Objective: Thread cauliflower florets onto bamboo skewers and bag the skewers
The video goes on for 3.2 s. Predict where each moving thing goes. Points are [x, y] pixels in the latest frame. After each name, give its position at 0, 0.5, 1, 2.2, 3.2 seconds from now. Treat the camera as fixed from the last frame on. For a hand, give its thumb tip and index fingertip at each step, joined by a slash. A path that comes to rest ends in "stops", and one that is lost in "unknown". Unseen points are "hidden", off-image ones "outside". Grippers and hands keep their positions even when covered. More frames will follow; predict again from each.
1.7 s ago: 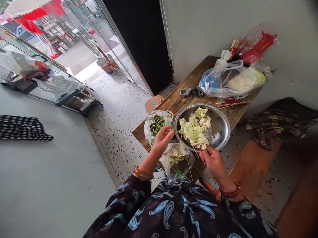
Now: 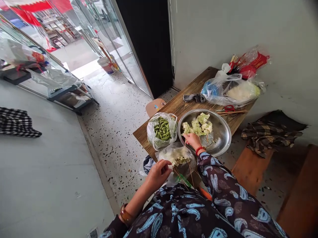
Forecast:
bunch of cauliflower skewers: [192, 129] [191, 132] [188, 145] [184, 156] [184, 150]
left hand: [169, 170]/[172, 166] [166, 147]/[165, 144] [176, 135]/[178, 133] [178, 147]/[178, 151] [177, 143]/[179, 142]
right hand: [184, 134]/[184, 135] [197, 144]/[193, 147] [197, 159]/[193, 164] [178, 163]/[180, 165] [213, 111]/[212, 111]

